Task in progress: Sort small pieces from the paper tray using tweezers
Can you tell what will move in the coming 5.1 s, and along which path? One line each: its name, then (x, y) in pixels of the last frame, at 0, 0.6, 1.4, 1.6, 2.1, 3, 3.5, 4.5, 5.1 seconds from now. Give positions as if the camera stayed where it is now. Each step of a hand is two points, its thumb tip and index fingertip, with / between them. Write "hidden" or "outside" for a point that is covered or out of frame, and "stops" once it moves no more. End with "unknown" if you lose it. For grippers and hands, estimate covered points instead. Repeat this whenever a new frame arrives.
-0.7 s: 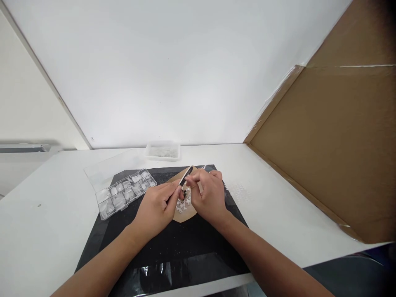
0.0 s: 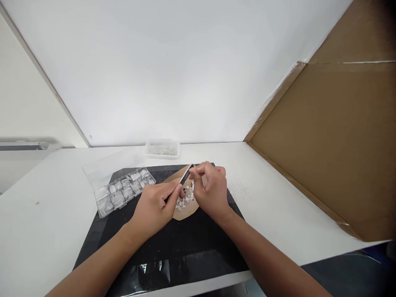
black nail file: (182, 181) (181, 181) (179, 181) (179, 181) (179, 181) (179, 180) (179, 180) (180, 179) (171, 174)
left hand: (179, 188)/(182, 198) (181, 186)/(182, 199) (177, 187)/(183, 193) (178, 186)/(181, 196) (179, 189)/(183, 195) (179, 185)/(181, 199) (180, 186)/(181, 201) (180, 187)/(183, 195) (173, 179)/(177, 186)

